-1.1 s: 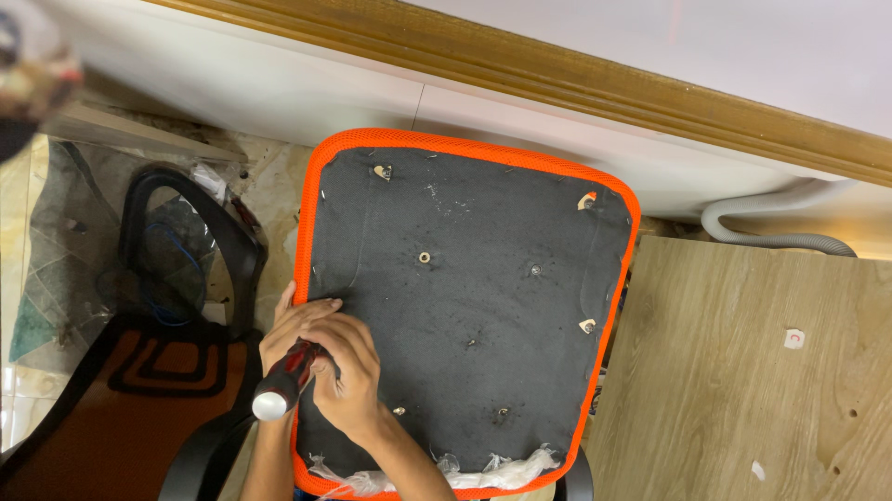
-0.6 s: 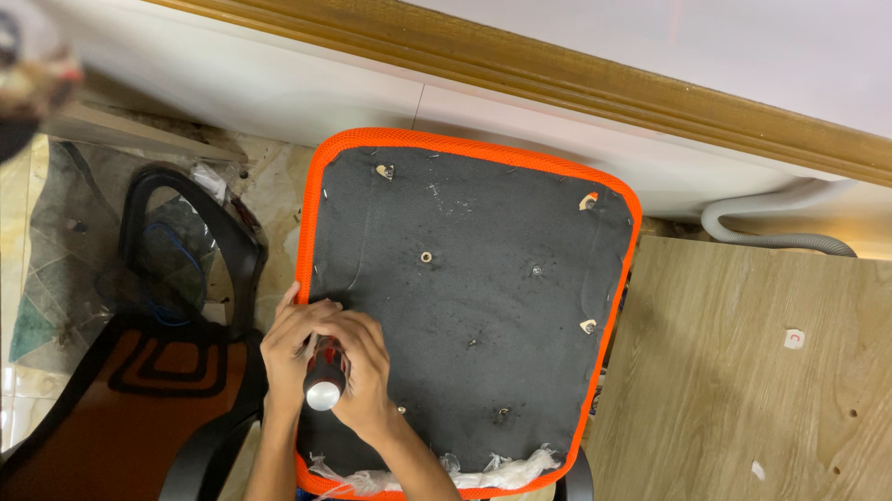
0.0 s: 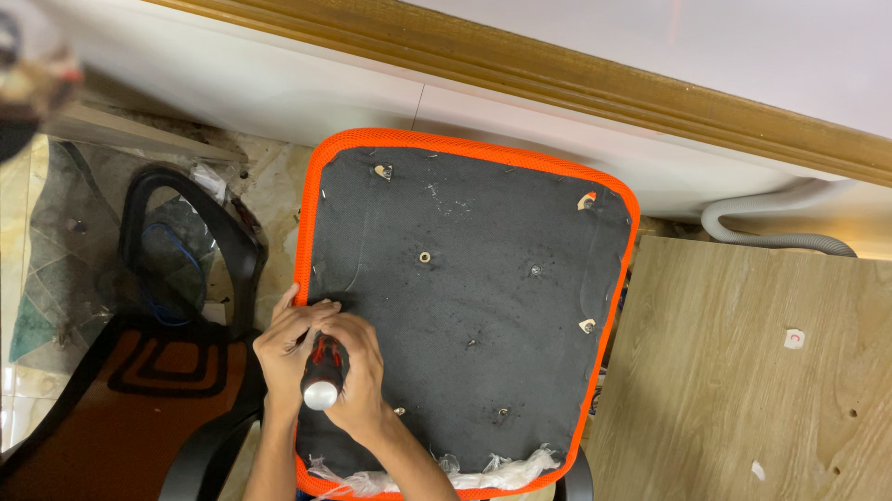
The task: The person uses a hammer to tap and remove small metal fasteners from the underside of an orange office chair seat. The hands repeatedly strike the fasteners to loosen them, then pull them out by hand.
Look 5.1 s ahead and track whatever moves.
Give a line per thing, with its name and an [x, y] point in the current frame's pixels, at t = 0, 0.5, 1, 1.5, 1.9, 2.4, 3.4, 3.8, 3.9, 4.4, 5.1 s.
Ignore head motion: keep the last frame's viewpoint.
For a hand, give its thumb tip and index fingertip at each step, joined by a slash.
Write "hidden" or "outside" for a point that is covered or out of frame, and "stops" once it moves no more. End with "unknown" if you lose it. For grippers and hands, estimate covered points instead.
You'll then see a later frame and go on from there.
red and black screwdriver: [325, 369] [326, 366] [337, 362] [311, 382] [316, 375] [282, 384] [311, 381] [325, 379] [329, 373] [325, 371] [320, 380]
left hand: [326, 313]/[332, 308] [328, 313]/[327, 306] [323, 313]/[332, 306] [331, 319]/[331, 306] [330, 322]/[332, 308] [332, 348]/[329, 314] [335, 326]/[339, 311] [324, 319]/[331, 311] [326, 317]/[328, 310] [325, 321]/[338, 310] [327, 324]/[336, 313]
right hand: [312, 353]/[327, 327] [318, 345]/[332, 326] [322, 349]/[338, 321] [316, 353]/[319, 334] [306, 360]/[316, 334] [304, 365]/[302, 337] [315, 361]/[314, 334] [320, 358]/[329, 331] [321, 360]/[331, 331] [314, 368]/[326, 331] [307, 363]/[323, 338]

